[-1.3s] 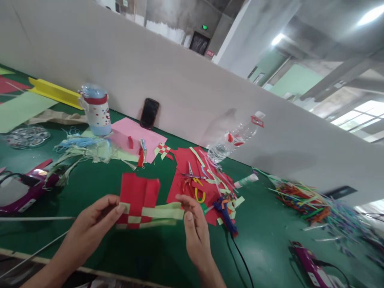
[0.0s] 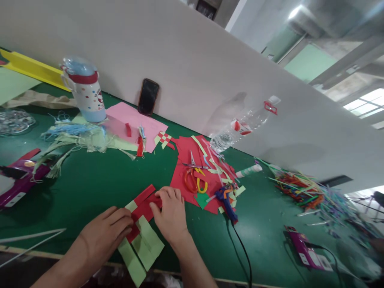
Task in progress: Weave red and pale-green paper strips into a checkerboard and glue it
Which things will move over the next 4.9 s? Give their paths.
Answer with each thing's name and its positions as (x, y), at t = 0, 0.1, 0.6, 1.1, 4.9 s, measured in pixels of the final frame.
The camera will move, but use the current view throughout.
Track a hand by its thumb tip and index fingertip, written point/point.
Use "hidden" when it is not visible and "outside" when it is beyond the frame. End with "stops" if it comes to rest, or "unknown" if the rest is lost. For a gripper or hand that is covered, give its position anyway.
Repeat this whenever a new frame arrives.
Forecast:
blue hot glue gun: (226, 202) (226, 202) (226, 202) (226, 202) (259, 212)
left hand: (126, 223)/(133, 228) (126, 222)/(133, 227) (126, 222)/(132, 229) (125, 223)/(136, 220) unknown
right hand: (155, 203)/(154, 198) (155, 203)/(153, 200) (153, 202)/(152, 201) (154, 201)/(151, 200) (248, 210)/(244, 209)

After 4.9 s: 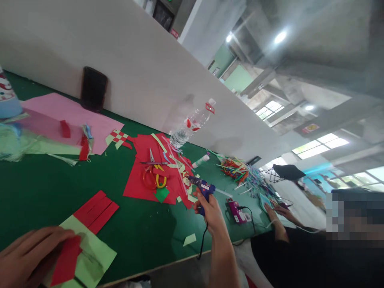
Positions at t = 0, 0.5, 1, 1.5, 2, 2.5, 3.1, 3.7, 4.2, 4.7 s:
red and pale-green woven paper: hidden hidden (98, 270) (98, 270) (89, 252) (84, 246) (83, 244) (78, 240) (75, 241) (75, 243)
blue hot glue gun: (203, 190) (205, 226) (185, 202) (206, 207) (182, 219) (148, 216) (145, 209) (115, 222) stops
right hand: (196, 191)/(196, 191) (204, 230)/(198, 223) (182, 211)/(171, 208) (202, 213)/(191, 205) (178, 228)/(167, 225) (140, 230)/(134, 227) (140, 218)/(133, 223) (110, 234)/(106, 238) (107, 237)/(108, 227) (109, 238)/(110, 230)

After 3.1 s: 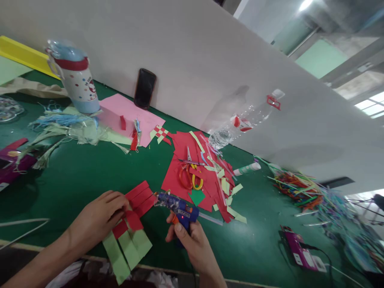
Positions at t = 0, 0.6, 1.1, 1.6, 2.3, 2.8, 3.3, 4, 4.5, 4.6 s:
red and pale-green woven paper: (128, 227) (126, 222) (123, 223) (124, 224) (123, 222) (132, 208) (139, 208) (125, 231) (126, 228) (125, 227)
blue hot glue gun: (181, 211) (153, 216) (152, 218) (153, 217) (166, 206) (222, 188) (212, 191) (211, 196) stops
left hand: (121, 208)/(124, 214) (116, 211)/(117, 221) (116, 212)/(114, 223) (116, 212)/(115, 223) (115, 213)/(122, 213) (123, 221)/(133, 212) (125, 210)/(136, 209) (107, 223)/(120, 212) (118, 242)/(130, 217) (117, 243)/(129, 216)
right hand: (177, 221)/(168, 221) (149, 227)/(145, 227) (146, 228)/(147, 217) (148, 229)/(147, 220) (162, 213)/(160, 230) (218, 200)/(217, 194) (214, 194)/(216, 184) (146, 247)/(142, 229) (137, 205)/(138, 187) (158, 188)/(160, 174)

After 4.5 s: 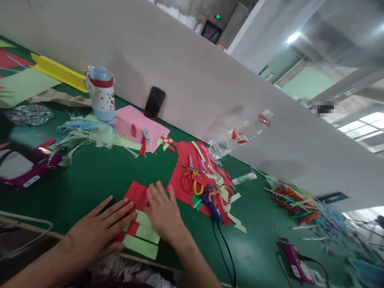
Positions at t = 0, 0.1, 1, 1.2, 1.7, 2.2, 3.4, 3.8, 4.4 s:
blue hot glue gun: (211, 202) (211, 202) (211, 202) (211, 202) (211, 202) (211, 202) (211, 199) (233, 212) (170, 221)
left hand: (125, 240)/(137, 216) (124, 240)/(136, 215) (123, 234)/(131, 216) (125, 233)/(133, 213) (126, 235)/(132, 216) (132, 218)/(140, 213) unknown
right hand: (144, 205)/(145, 189) (163, 191)/(166, 178) (161, 218)/(159, 209) (150, 230)/(152, 212) (167, 217)/(167, 202) (162, 207)/(163, 203) (213, 215)/(213, 199) (228, 213)/(220, 217) (168, 227)/(165, 230)

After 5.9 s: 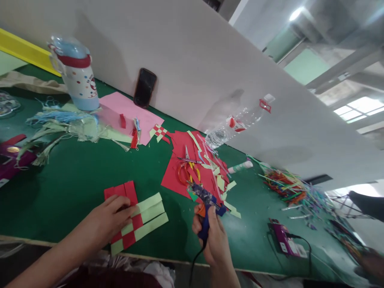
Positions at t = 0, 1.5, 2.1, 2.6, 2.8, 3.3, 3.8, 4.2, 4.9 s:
red and pale-green woven paper: (132, 218) (127, 212) (126, 210) (127, 210) (125, 210) (129, 211) stops
blue hot glue gun: (208, 202) (203, 204) (203, 204) (204, 202) (202, 203) (216, 202) (179, 228) (169, 234) (167, 234)
left hand: (127, 214)/(137, 210) (124, 247)/(137, 227) (127, 244)/(136, 222) (139, 228)/(140, 226) (136, 228)/(136, 226) (129, 226)/(140, 229) (131, 231)/(137, 236) (132, 231)/(132, 240) (127, 231)/(132, 239)
right hand: (211, 203)/(197, 209) (159, 208)/(160, 205) (153, 236)/(148, 240) (203, 212)/(203, 201) (205, 212)/(206, 200) (215, 211)/(218, 197) (178, 237)/(173, 227) (168, 244)/(165, 230) (168, 246)/(164, 230)

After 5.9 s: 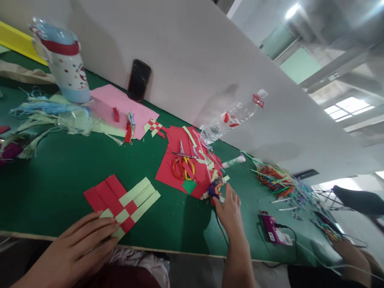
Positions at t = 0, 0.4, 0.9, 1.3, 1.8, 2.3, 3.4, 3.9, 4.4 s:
left hand: (106, 244)/(119, 241) (106, 255)/(124, 232) (113, 262)/(127, 232) (114, 233)/(118, 195) (117, 231)/(122, 187) (117, 234)/(122, 188) (115, 238)/(125, 192) (116, 242)/(130, 213) (105, 188)/(119, 185)
right hand: (220, 194)/(225, 182) (122, 252)/(123, 221) (136, 234)/(135, 207) (120, 222)/(126, 192) (116, 225)/(127, 188) (123, 228)/(135, 190) (138, 220)/(143, 193) (141, 223)/(145, 196) (182, 190)/(173, 171)

